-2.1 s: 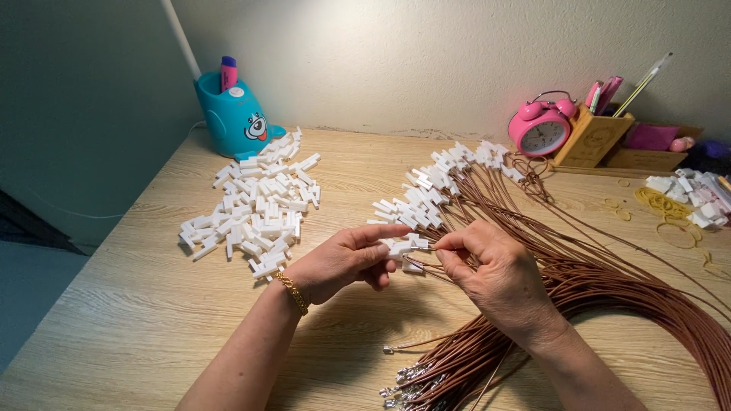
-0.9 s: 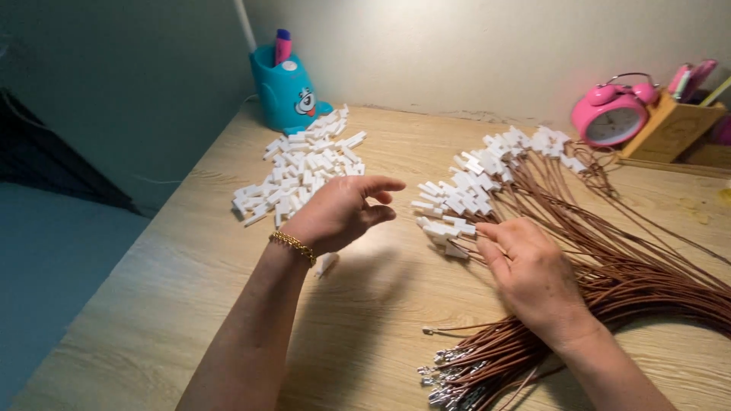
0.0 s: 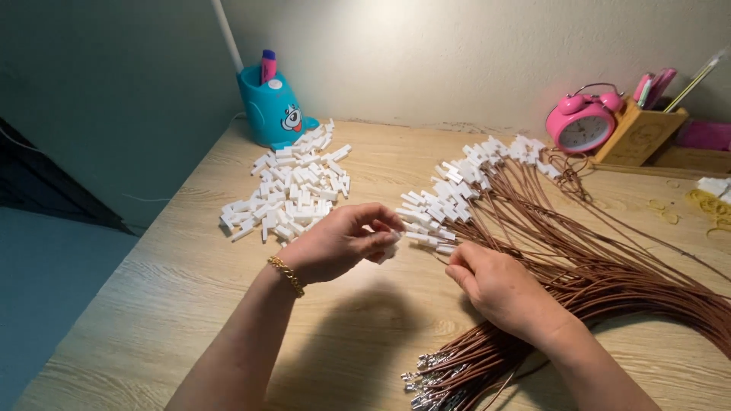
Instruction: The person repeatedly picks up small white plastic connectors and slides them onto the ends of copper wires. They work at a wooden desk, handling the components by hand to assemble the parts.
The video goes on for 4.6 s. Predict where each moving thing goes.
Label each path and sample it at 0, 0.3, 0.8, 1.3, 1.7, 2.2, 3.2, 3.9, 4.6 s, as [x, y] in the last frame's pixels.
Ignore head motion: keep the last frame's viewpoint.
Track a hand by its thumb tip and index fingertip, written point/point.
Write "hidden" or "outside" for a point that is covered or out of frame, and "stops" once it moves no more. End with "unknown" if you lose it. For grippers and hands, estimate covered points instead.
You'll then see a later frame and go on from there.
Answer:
white plastic connector: [389, 245] [420, 233] [421, 238] [422, 239] [425, 243] [433, 247] [414, 231] [413, 266] [413, 266]
brown wire with metal terminal: [455, 268] [481, 229] [465, 236] [462, 242] [462, 244] [460, 251] [449, 244] [448, 268] [448, 268]
brown wire with metal terminal: hidden hidden hidden hidden hidden hidden hidden [441, 323] [463, 241]
left hand: [396, 233]/[399, 238] [421, 232]/[433, 215] [417, 239]/[428, 226] [417, 238]/[429, 228] [420, 239]/[433, 231] [429, 247]/[438, 234] [398, 218]/[404, 203] [322, 210]/[322, 211] [420, 253]/[423, 222]
right hand: [448, 269]/[457, 276] [479, 231]/[480, 229] [464, 235]/[459, 233] [460, 242]/[459, 240] [457, 242]/[457, 243] [451, 247]/[452, 252] [466, 244]/[463, 223] [438, 323]/[445, 322] [464, 240]/[458, 239]

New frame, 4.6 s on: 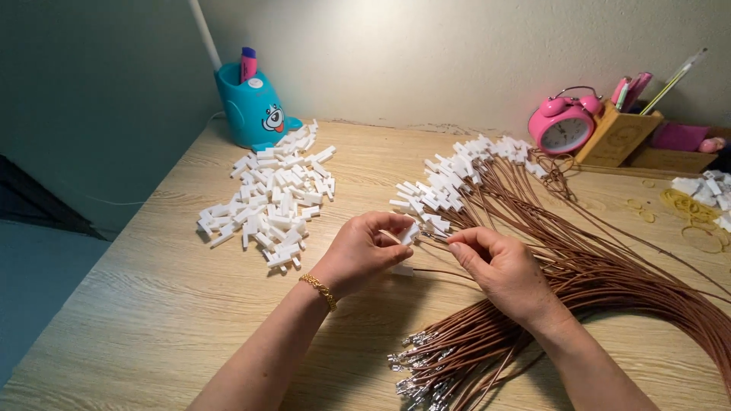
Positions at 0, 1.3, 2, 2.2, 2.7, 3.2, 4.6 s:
white plastic connector: [408, 234] [410, 242] [414, 245] [412, 244] [420, 247] [423, 251] [408, 259]
brown wire with metal terminal: [451, 244] [451, 248] [453, 249] [453, 250] [450, 252] [449, 256] [445, 263]
left hand: [408, 257]/[410, 225] [406, 257]/[416, 229] [414, 262]/[423, 237] [411, 260]/[423, 235] [419, 265]/[434, 239] [417, 264]/[433, 245] [405, 222]/[400, 209]
right hand: [452, 242]/[446, 242] [450, 249]/[449, 247] [455, 250]/[456, 256] [451, 251]/[454, 258] [447, 251]/[452, 257] [440, 255]/[444, 260] [446, 261]/[446, 270]

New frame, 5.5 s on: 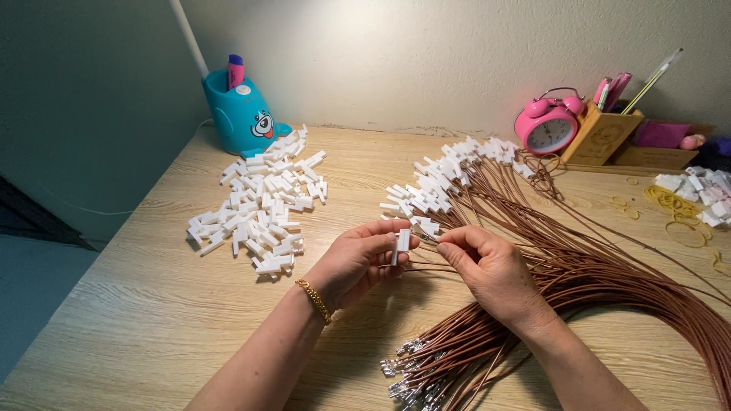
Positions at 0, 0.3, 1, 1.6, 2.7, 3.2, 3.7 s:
white plastic connector: [402, 243] [406, 239] [400, 243] [398, 243] [414, 258] [397, 264] [397, 265]
brown wire with metal terminal: [443, 244] [443, 244] [444, 247] [444, 249] [443, 265] [427, 272] [428, 271]
left hand: [397, 238]/[410, 224] [406, 244]/[413, 223] [409, 255]/[410, 235] [414, 257]/[411, 236] [427, 272]/[424, 231] [319, 242]/[303, 232] [300, 232]/[298, 234]
right hand: [441, 241]/[437, 241] [439, 242]/[437, 240] [442, 246]/[439, 246] [443, 246]/[440, 254] [431, 261]/[431, 267] [420, 290]/[425, 287] [423, 325]/[432, 327]

